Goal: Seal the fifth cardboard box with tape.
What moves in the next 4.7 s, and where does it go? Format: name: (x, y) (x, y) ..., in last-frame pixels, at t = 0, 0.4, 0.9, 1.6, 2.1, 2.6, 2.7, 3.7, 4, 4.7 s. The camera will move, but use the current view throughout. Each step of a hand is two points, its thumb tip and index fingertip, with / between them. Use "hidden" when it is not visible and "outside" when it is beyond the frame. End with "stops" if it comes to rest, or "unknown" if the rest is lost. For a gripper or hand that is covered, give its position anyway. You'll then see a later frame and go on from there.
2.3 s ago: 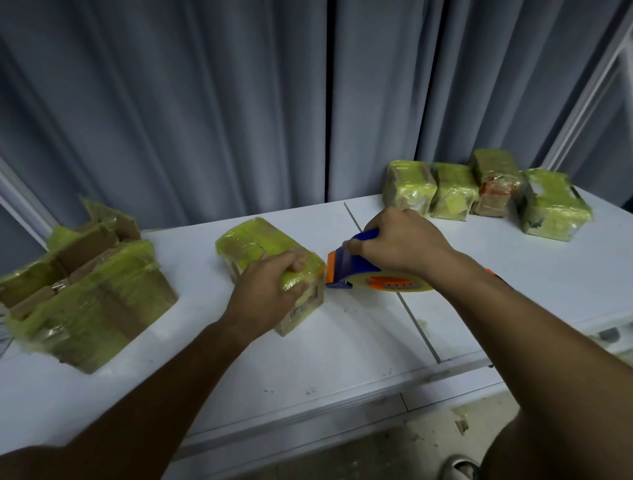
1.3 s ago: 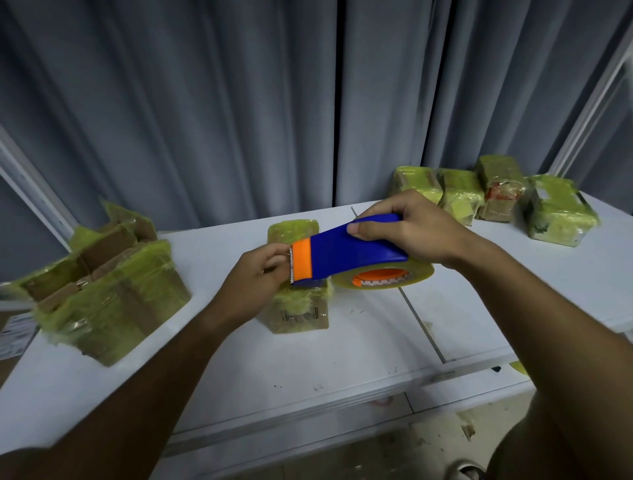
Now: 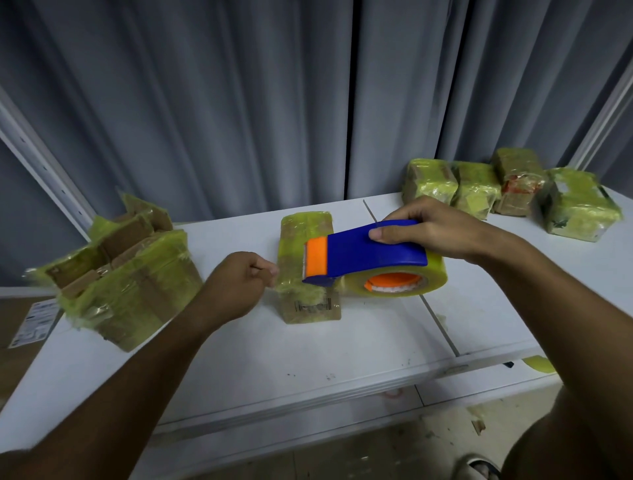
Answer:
blue and orange tape dispenser: (374, 258) (396, 260) (392, 261) (395, 262) (391, 263) (391, 263) (391, 263) (396, 265) (412, 265) (390, 277)
yellow-taped cardboard box with white label: (308, 266) (308, 266) (308, 266) (308, 266) (308, 266) (308, 266) (308, 266) (315, 258) stops
left hand: (269, 268)/(278, 276) (275, 274)/(271, 289) (283, 274)/(272, 294) (286, 272)/(269, 272) (290, 285)/(288, 266) (270, 282)/(287, 258) (267, 282)/(286, 258) (316, 276)/(313, 264) stops
right hand: (375, 228)/(373, 241) (388, 231)/(389, 243) (381, 232)/(385, 242) (381, 234)/(387, 243) (380, 234)/(384, 243) (379, 233)/(384, 244) (379, 233)/(383, 244) (392, 239)/(392, 252) (410, 241)/(407, 250) (368, 260)/(380, 257)

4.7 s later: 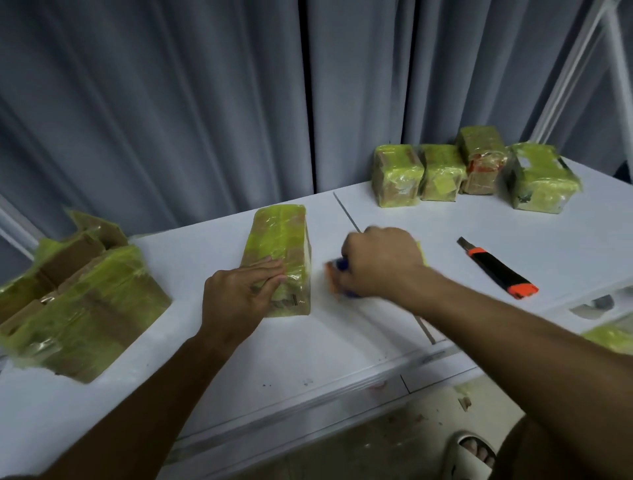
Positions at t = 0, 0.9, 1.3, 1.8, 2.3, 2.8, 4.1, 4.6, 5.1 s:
blue and orange tape dispenser: (358, 272) (344, 267) (349, 267) (359, 267) (365, 277) (359, 270) (335, 258) (331, 249) (331, 249)
left hand: (284, 276)/(281, 266) (302, 271)/(284, 264) (305, 274)/(283, 263) (285, 278)/(280, 245) (288, 286)/(305, 241) (294, 287)/(288, 243) (283, 280)/(284, 252) (258, 239)/(275, 244) (270, 254)/(278, 254)
right hand: (333, 258)/(347, 252) (322, 249)/(343, 247) (328, 251)/(348, 252) (335, 251)/(353, 248) (333, 255)/(349, 263) (333, 241)/(342, 252) (329, 222)/(322, 232) (333, 214)/(323, 219) (332, 218)/(322, 222)

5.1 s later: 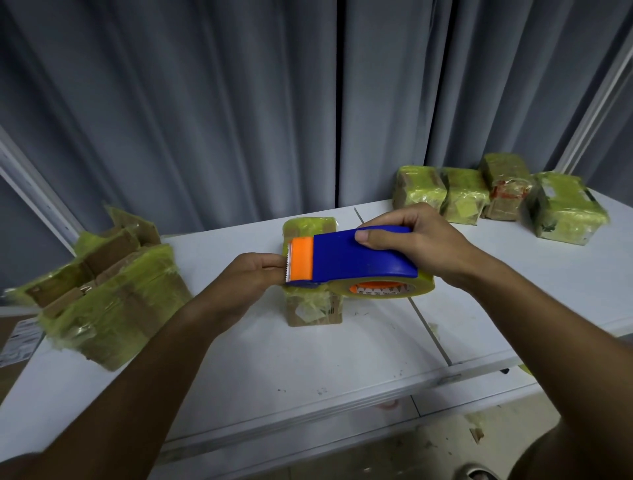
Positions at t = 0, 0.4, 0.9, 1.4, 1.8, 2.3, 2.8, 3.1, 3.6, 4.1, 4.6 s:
blue and orange tape dispenser: (358, 262) (358, 263) (378, 257) (397, 258) (392, 265) (395, 267) (392, 269) (391, 272) (394, 277) (403, 272) (398, 275)
left hand: (297, 263)/(305, 263) (292, 264)/(292, 269) (277, 260)/(282, 264) (289, 269)/(283, 285) (289, 275)/(267, 291) (288, 288)/(289, 277) (302, 290)/(286, 281) (319, 281)/(316, 261) (315, 286)/(315, 270) (321, 285)/(321, 267) (323, 279)/(325, 265)
right hand: (363, 232)/(350, 235) (358, 236)/(348, 239) (383, 229)/(371, 235) (388, 231)/(385, 239) (377, 236)/(379, 248) (382, 238)/(382, 247) (380, 238)/(379, 249) (382, 239)/(379, 251) (393, 254)/(385, 263) (390, 256)/(393, 264) (381, 251)/(394, 250)

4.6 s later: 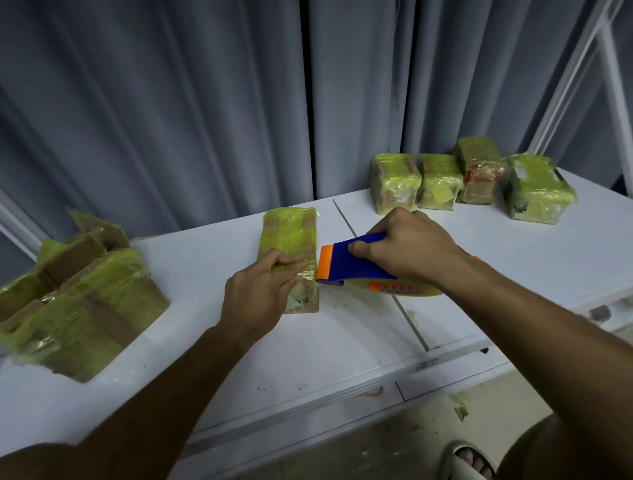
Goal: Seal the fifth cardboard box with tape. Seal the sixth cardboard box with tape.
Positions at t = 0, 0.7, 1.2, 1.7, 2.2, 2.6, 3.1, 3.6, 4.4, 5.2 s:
blue and orange tape dispenser: (371, 265) (350, 270) (356, 264) (370, 252) (413, 215) (415, 202) (410, 205) (416, 198) (278, 254) (174, 285)
yellow-taped cardboard box with white label: (289, 259) (291, 256) (295, 252) (302, 249) (345, 196) (353, 180) (361, 174) (364, 170) (328, 183) (328, 183)
yellow-taped cardboard box with brown stripe: (77, 307) (77, 307) (77, 307) (77, 307) (77, 307) (77, 307) (77, 307) (77, 307) (77, 307) (118, 306)
left hand: (297, 274)/(300, 259) (311, 282)/(299, 265) (319, 271)/(302, 244) (325, 271)/(302, 235) (366, 217)/(354, 193) (373, 194)/(365, 178) (380, 191)/(370, 180) (383, 200)/(380, 183) (239, 246)/(237, 228) (92, 281)/(89, 270)
right hand: (352, 242)/(366, 240) (331, 251)/(349, 248) (338, 246)/(354, 247) (353, 234)/(369, 235) (402, 195)/(418, 198) (406, 184)/(418, 187) (399, 184)/(412, 195) (403, 177)/(419, 186) (255, 235)/(279, 223) (144, 271)/(175, 248)

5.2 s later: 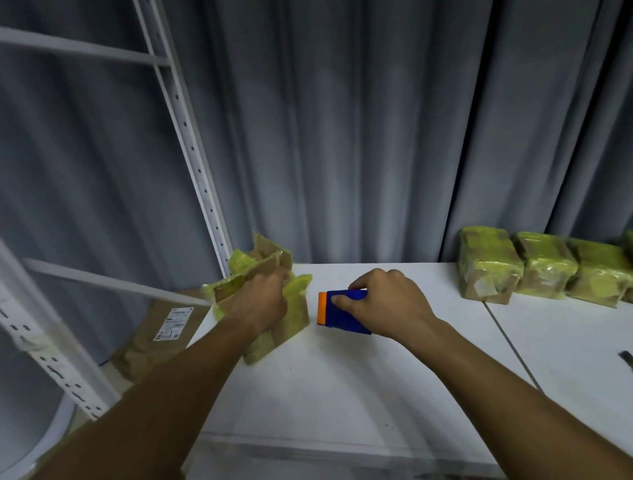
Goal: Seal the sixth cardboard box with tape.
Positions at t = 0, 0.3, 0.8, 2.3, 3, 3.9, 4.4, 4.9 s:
blue and orange tape dispenser: (349, 311) (374, 307) (484, 321) (507, 307) (488, 305) (473, 309) (466, 317) (471, 316)
yellow-taped cardboard box with brown stripe: (261, 313) (280, 315) (379, 324) (390, 330) (440, 365) (456, 369) stops
left hand: (285, 290)/(288, 283) (299, 288)/(309, 280) (406, 295)/(419, 276) (400, 306)/(413, 303) (427, 347)/(426, 315) (407, 329)/(402, 298) (400, 327)/(405, 308) (408, 326)/(407, 306)
right hand: (335, 294)/(351, 282) (361, 288)/(376, 286) (469, 300)/(487, 307) (483, 275)/(499, 287) (477, 254)/(486, 269) (444, 263)/(455, 274) (433, 273)/(451, 288) (446, 271)/(460, 283)

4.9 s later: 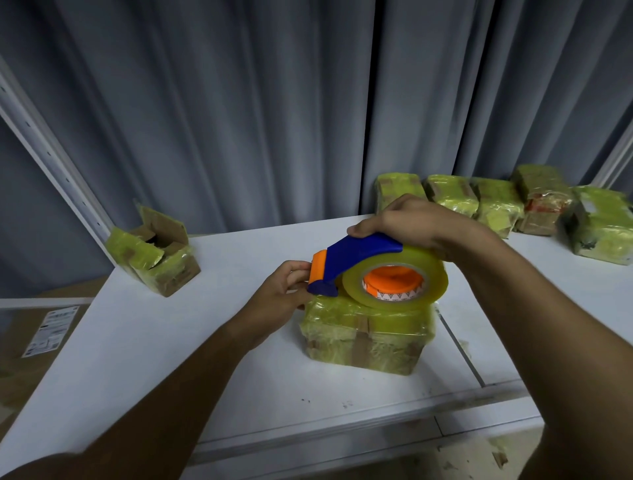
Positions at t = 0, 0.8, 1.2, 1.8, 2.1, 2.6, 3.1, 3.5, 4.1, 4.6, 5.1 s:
blue and orange tape dispenser: (377, 271) (372, 274) (377, 274) (390, 276) (391, 270) (398, 271) (418, 263) (419, 271) (437, 280) (434, 282) (453, 288)
yellow-taped cardboard box with brown stripe: (368, 329) (368, 329) (368, 329) (368, 327) (368, 327) (368, 329) (327, 305) (329, 306) (330, 305) (326, 301) (314, 296)
left hand: (318, 290)/(316, 268) (317, 298)/(314, 280) (313, 296)/(311, 286) (317, 289)/(320, 279) (324, 289)/(325, 284) (314, 288)/(324, 279) (281, 272)/(288, 270) (339, 313)/(333, 271) (342, 313)/(333, 266) (370, 316)/(360, 272) (353, 306)/(345, 267)
right hand: (348, 225)/(365, 236) (342, 225)/(356, 240) (342, 228)/(361, 241) (360, 227)/(375, 243) (358, 235)/(377, 249) (368, 232)/(387, 248) (386, 230)/(405, 245) (392, 229)/(406, 244) (417, 236)/(424, 246) (421, 240)/(428, 254) (439, 253)/(448, 268)

